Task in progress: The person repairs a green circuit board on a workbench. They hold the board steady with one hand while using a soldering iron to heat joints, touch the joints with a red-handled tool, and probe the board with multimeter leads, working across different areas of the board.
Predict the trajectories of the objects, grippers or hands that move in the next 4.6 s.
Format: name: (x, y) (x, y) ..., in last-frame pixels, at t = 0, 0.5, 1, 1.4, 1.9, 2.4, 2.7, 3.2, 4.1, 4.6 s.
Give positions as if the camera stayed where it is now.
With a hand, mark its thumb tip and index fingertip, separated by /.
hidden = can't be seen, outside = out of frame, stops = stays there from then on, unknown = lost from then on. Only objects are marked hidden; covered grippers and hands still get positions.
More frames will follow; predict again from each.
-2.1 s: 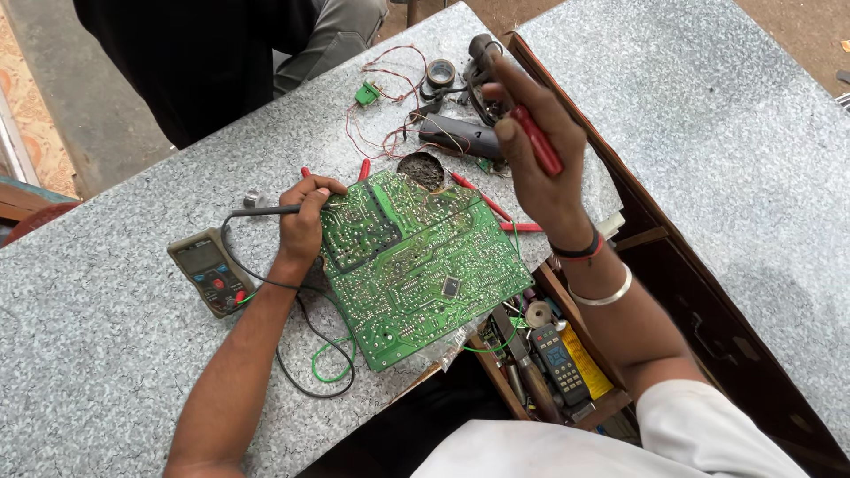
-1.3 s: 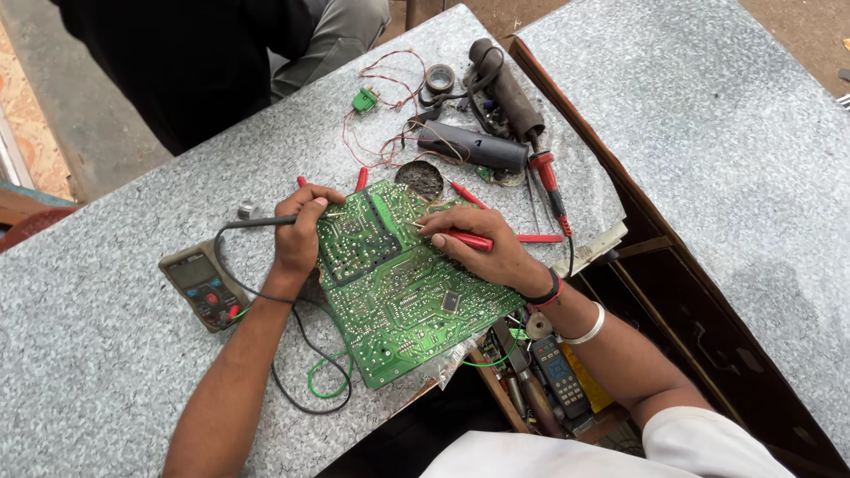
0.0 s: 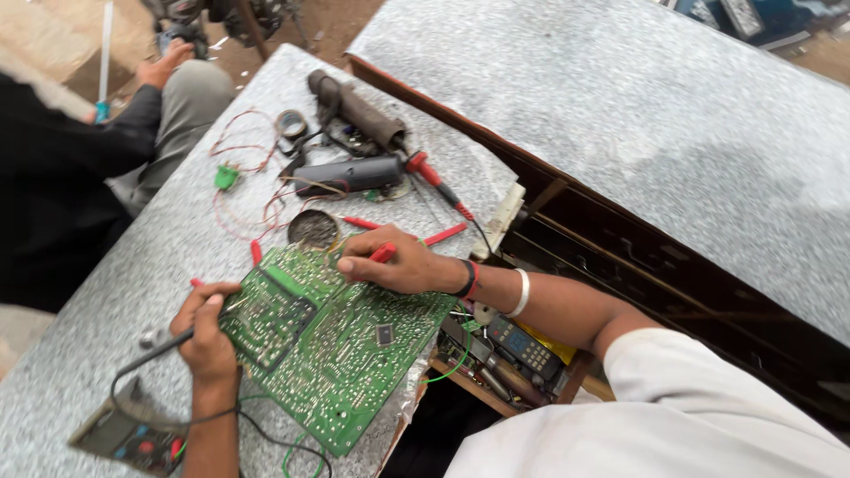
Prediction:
green circuit board: (332, 343) (311, 341) (304, 330) (316, 345) (361, 302) stops
small red-handled screwdriver: (377, 255) (364, 262) (358, 264) (371, 263) (389, 238) (396, 235) stops
black multimeter probe: (167, 347) (155, 349) (199, 317) (163, 348) (195, 317) (197, 317) (196, 316) (199, 316) (196, 321) (195, 324)
left hand: (213, 299)/(232, 289) (199, 302)/(220, 292) (209, 284)/(227, 275) (202, 293)/(213, 286) (232, 276)/(252, 267) (237, 275)/(258, 266) (237, 274)/(258, 266) (239, 275)/(259, 266) (232, 276)/(249, 269) (221, 276)/(239, 272)
right hand: (343, 266)/(354, 280) (329, 280)/(335, 279) (324, 283)/(329, 286) (336, 282)/(342, 280) (359, 246)/(365, 254) (362, 243)/(371, 252) (364, 231)/(372, 246) stops

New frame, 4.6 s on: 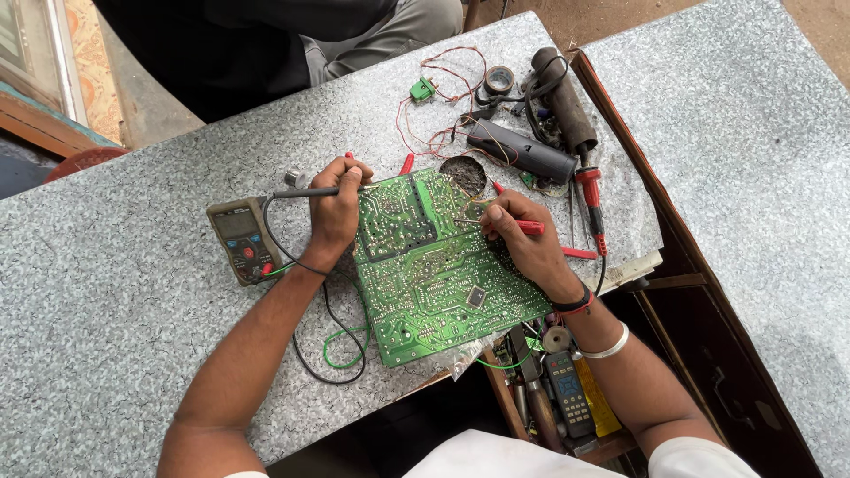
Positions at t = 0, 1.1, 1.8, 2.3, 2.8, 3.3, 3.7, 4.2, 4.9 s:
green circuit board: (445, 268) (449, 267) (442, 270) (440, 275) (442, 271) (435, 259) (441, 253) (430, 252) (435, 274)
small red-handled screwdriver: (519, 226) (521, 225) (519, 228) (515, 231) (523, 228) (467, 249) (466, 253) (465, 251) (551, 211)
black multimeter probe: (313, 193) (316, 186) (313, 185) (316, 196) (311, 185) (321, 177) (314, 176) (303, 183) (294, 204)
left hand: (356, 169)/(369, 176) (354, 166)/(367, 181) (351, 172)/(362, 186) (353, 175)/(354, 189) (349, 172)/(358, 189) (356, 159)/(363, 173) (364, 151)/(385, 169) (352, 152)/(376, 171) (345, 184)/(363, 193)
right hand: (494, 209)/(487, 224) (495, 208)/(489, 222) (492, 211)/(485, 224) (488, 216)/(485, 230) (500, 210)/(489, 220) (452, 290)/(453, 231) (491, 291)/(488, 248) (461, 276)/(473, 235) (567, 219)/(555, 208)

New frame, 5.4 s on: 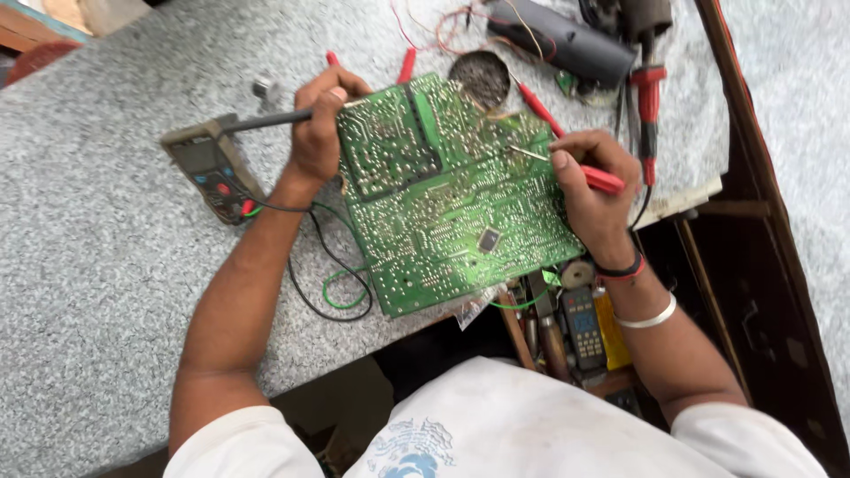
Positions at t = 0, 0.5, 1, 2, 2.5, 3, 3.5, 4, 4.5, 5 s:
green circuit board: (454, 198) (461, 179) (457, 167) (437, 174) (429, 197) (455, 198) stops
small red-handled screwdriver: (584, 173) (572, 165) (513, 158) (509, 164) (505, 188) (518, 186) (566, 127) (525, 152) (524, 155) (575, 122)
black multimeter probe: (282, 118) (289, 96) (306, 75) (281, 86) (265, 116) (288, 118) (290, 116) (293, 117) (289, 116) (285, 117)
left hand: (336, 92)/(363, 100) (344, 71)/(371, 80) (357, 45)/(386, 59) (342, 63)/(365, 74) (323, 86)/(340, 79) (346, 92)/(371, 101) stops
right hand: (558, 150)/(560, 148) (541, 144)/(535, 134) (490, 168)/(490, 108) (509, 168)/(515, 138) (505, 188)/(486, 157) (525, 181)/(524, 165) (536, 116)/(536, 103) (498, 149)/(495, 137) (497, 152)/(494, 140) (550, 113)/(554, 106)

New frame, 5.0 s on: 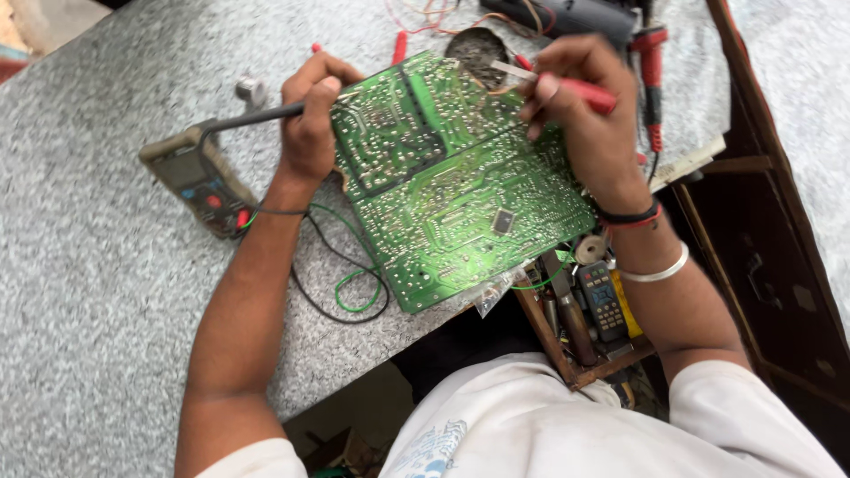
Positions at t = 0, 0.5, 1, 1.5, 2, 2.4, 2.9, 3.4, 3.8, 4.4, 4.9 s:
green circuit board: (454, 183) (455, 187) (463, 176) (468, 164) (459, 172) (449, 181) (459, 180) (457, 188) (456, 189) (460, 186) (462, 183)
small red-handled screwdriver: (571, 89) (540, 68) (540, 48) stops
black multimeter probe: (266, 116) (262, 114) (268, 102) (281, 82) (271, 88) (256, 100) (263, 96) (264, 103) (264, 106) (268, 103) (273, 101)
red and black soldering iron: (651, 60) (651, 60) (651, 60) (674, 56) outside outside (636, 76) (561, 64) (542, 64) (612, 109) (613, 111)
left hand: (329, 82)/(355, 88) (325, 82)/(347, 86) (331, 71)/(356, 77) (340, 54)/(363, 62) (333, 56)/(355, 68) (322, 68)/(345, 75) (327, 70)/(347, 79) (333, 81)/(355, 91) stops
right hand: (546, 83)/(548, 75) (588, 74)/(603, 25) (667, 114)/(653, 68) (672, 97)/(668, 64) outside outside (638, 94)/(637, 70) (571, 90)/(560, 64) (543, 100)/(529, 70) (661, 102)/(621, 101) (661, 103)/(622, 102)

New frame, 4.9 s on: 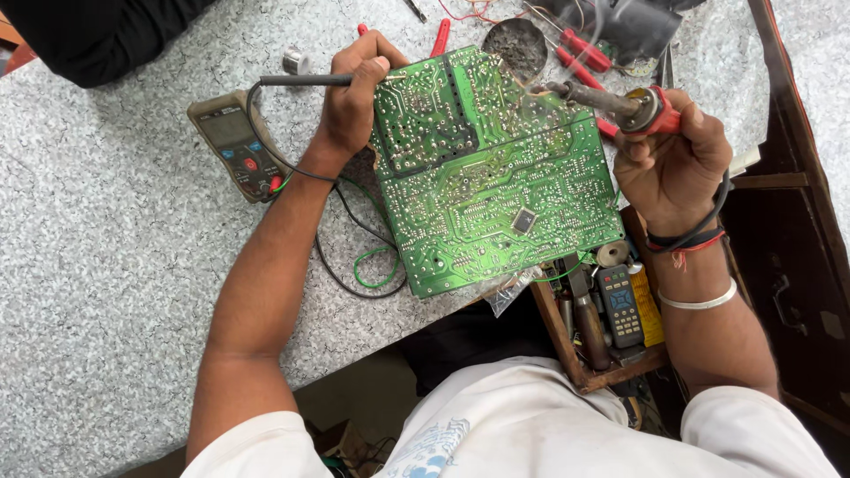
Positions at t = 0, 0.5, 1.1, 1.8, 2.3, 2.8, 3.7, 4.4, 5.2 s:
green circuit board: (490, 175) (483, 177) (503, 186) (503, 186) (503, 186) (503, 186) (468, 173) (486, 168) (476, 177)
black multimeter probe: (316, 80) (306, 80) (404, 99) (696, 178) (620, 105) (612, 110) (282, 121) (319, 121) (322, 131)
red and black soldering iron: (651, 113) (818, 115) (849, 193) outside (753, 176) (760, 208) outside (587, 89) (580, 122)
grey speckled laminate sheet corner: hidden (714, 126) (714, 126) (737, 80) (625, 94) (623, 85) (695, 134) hidden hidden
left hand: (379, 62)/(398, 75) (372, 62)/(389, 74) (471, 27)/(456, 66) (683, 123)/(674, 126) (622, 77)/(589, 80) (617, 84)/(586, 82) (317, 79)/(326, 20) (366, 76)/(398, 66) (375, 95)/(409, 79)
right hand: (699, 113)/(659, 108) outside/(824, 131) outside outside (744, 195)/(762, 173) (737, 221)/(757, 197) outside (626, 83)/(607, 83) (613, 118)/(595, 115)

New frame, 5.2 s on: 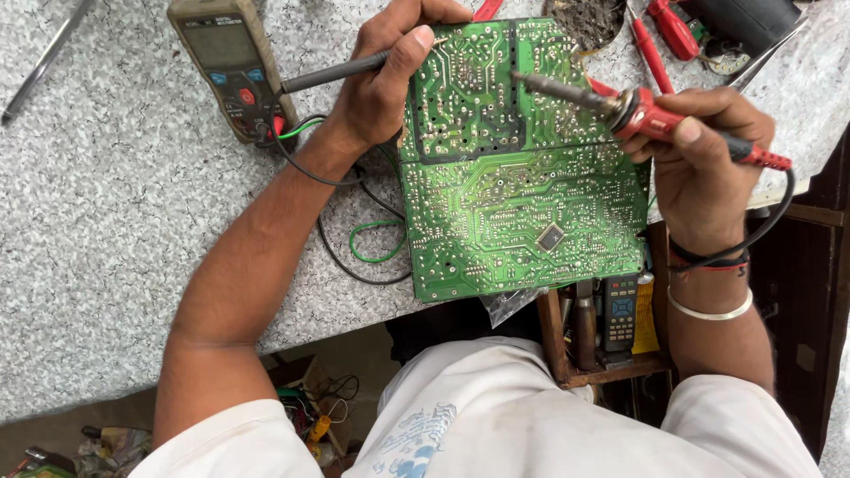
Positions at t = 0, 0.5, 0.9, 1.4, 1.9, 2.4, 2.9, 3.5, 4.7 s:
red and black soldering iron: (647, 118) (613, 117) (580, 135) (577, 129) (575, 127) (682, 87) (638, 93) (585, 126) (572, 112)
right hand: (685, 123)/(662, 112) (624, 139)/(633, 107) (588, 167)/(585, 136) (585, 165)/(581, 130) (584, 161)/(579, 132) (721, 101)/(707, 79) (677, 97)/(657, 81) (594, 160)/(596, 120) (579, 143)/(585, 107)

